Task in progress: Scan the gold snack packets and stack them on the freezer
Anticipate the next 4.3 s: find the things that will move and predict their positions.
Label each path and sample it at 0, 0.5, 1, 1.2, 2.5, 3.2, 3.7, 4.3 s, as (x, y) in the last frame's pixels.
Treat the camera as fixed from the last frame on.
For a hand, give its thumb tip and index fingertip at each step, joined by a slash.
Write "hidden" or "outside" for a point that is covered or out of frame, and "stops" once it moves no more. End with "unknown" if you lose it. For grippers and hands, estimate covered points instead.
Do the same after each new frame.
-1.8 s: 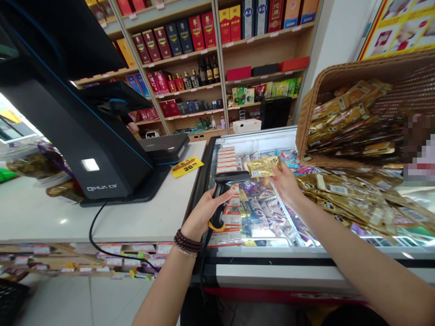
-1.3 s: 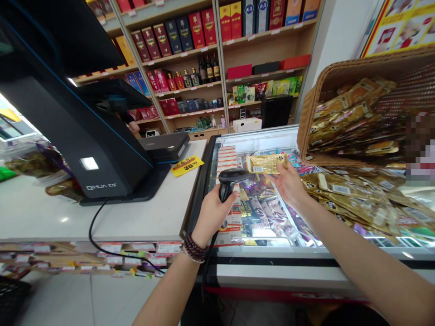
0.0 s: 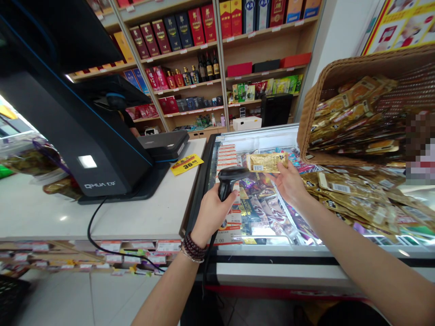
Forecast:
black barcode scanner: (228, 178) (229, 188) (232, 182) (232, 181) (225, 180) (228, 180) (226, 178) (236, 183)
gold snack packet: (267, 162) (268, 162) (265, 163) (262, 163) (221, 164) stops
left hand: (238, 192)/(229, 196) (239, 183)/(237, 191) (249, 187)/(240, 191) (248, 186)/(239, 193) (237, 179)/(230, 187) (241, 183)/(233, 189) (238, 182)/(231, 188) (245, 189)/(239, 194)
right hand: (274, 160)/(277, 155) (274, 160)/(277, 154) (271, 162)/(274, 157) (269, 162)/(271, 157) (240, 157)/(239, 153) (340, 175)/(320, 165) (260, 171)/(260, 165) (262, 168)/(257, 160)

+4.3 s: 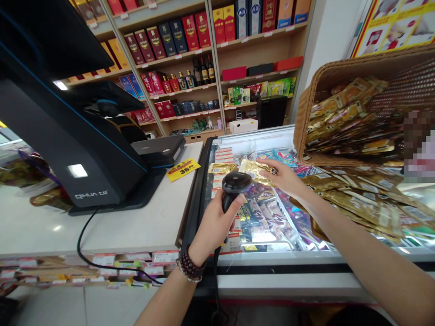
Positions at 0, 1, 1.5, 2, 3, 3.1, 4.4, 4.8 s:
black barcode scanner: (233, 189) (220, 181) (223, 183) (232, 186) (239, 186) (240, 188) (236, 187) (224, 183)
gold snack packet: (257, 171) (219, 173) (219, 173) (219, 173) (219, 173) (219, 173) (219, 173) hidden
gold snack packet: hidden hidden hidden hidden (267, 173) (265, 174) (259, 170) (213, 171)
left hand: (243, 195)/(236, 200) (229, 186)/(223, 189) (232, 188)/(226, 192) (241, 192)/(232, 194) (247, 196)/(241, 201) (248, 196)/(242, 202) (246, 193)/(238, 201) (234, 186)/(230, 190)
right hand: (260, 171)/(254, 163) (236, 165)/(236, 158) (324, 183)/(301, 162) (303, 174)/(296, 175) (262, 174)/(263, 167) (265, 172)/(262, 166) (270, 168)/(262, 159) (239, 158)/(237, 151)

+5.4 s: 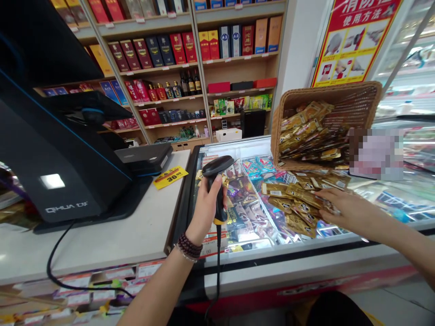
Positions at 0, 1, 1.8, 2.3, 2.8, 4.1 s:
black barcode scanner: (215, 174) (223, 182) (230, 185) (231, 186) (208, 179) (234, 188)
gold snack packet: hidden (252, 178) (241, 173) (242, 172) (221, 175) (216, 180)
left hand: (225, 174)/(220, 182) (232, 184)/(228, 194) (239, 188)/(235, 200) (240, 189)/(235, 201) (218, 180)/(218, 186) (244, 192)/(239, 204)

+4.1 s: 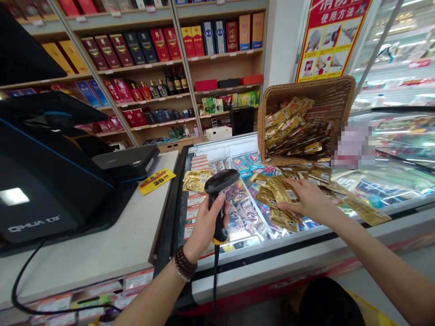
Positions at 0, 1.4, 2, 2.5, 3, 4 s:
black barcode scanner: (217, 188) (234, 186) (234, 187) (208, 185) (203, 185) (239, 190)
gold snack packet: (282, 192) (248, 171) (247, 172) (204, 170) (197, 187) (197, 187)
left hand: (227, 192)/(224, 204) (244, 189)/(238, 203) (245, 191)/(239, 204) (218, 188)/(219, 200) (213, 185)/(215, 196) (246, 194)/(244, 205)
right hand: (277, 200)/(283, 180) (256, 173)/(255, 173) (255, 173)/(255, 174) (220, 172)/(220, 173) (224, 177)/(223, 176) (269, 172)/(274, 168)

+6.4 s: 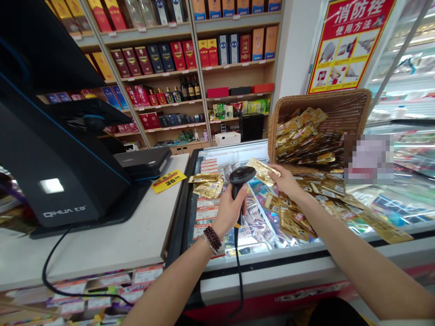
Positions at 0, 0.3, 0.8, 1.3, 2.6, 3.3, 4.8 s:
black barcode scanner: (239, 181) (238, 186) (240, 189) (241, 191) (228, 184) (236, 187) (243, 190)
gold snack packet: (264, 172) (262, 171) (263, 173) (263, 173) (206, 182) stops
gold snack packet: hidden hidden hidden hidden hidden (307, 192) (253, 175)
left hand: (249, 183)/(243, 192) (247, 189)/(241, 197) (250, 192)/(244, 202) (251, 193)/(245, 203) (236, 187)/(236, 196) (246, 190)/(243, 201) (253, 193)/(248, 204)
right hand: (266, 171)/(264, 168) (269, 168)/(270, 165) (270, 169)/(269, 165) (268, 169)/(270, 166) (240, 174)/(239, 177) (305, 201)/(314, 197) (259, 179)/(261, 177)

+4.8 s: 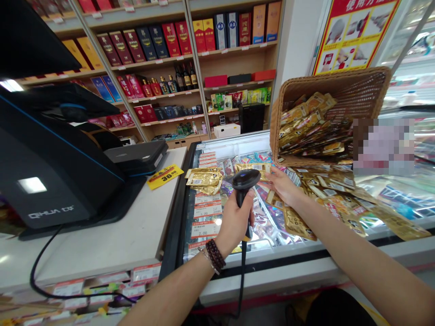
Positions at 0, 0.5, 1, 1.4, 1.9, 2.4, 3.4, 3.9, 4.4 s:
black barcode scanner: (243, 186) (222, 183) (216, 180) (233, 187) (241, 189) (240, 189) (240, 189) (236, 187) (224, 184)
gold snack packet: (254, 169) (244, 166) (204, 177) stops
gold snack packet: hidden hidden hidden (291, 201) (291, 205) (259, 172) (251, 174) (242, 166) (199, 197)
left hand: (254, 188)/(249, 200) (235, 182)/(231, 194) (228, 180)/(225, 191) (245, 188)/(239, 199) (252, 192)/(246, 204) (252, 193)/(246, 203) (252, 193)/(245, 203) (247, 192)/(242, 201) (236, 186)/(233, 195)
right hand: (260, 173)/(262, 171) (252, 169)/(253, 163) (238, 169)/(238, 173) (297, 211)/(286, 190) (291, 218)/(280, 196) (268, 173)/(269, 168) (259, 177)/(260, 174) (251, 167)/(252, 165) (219, 166)/(224, 175)

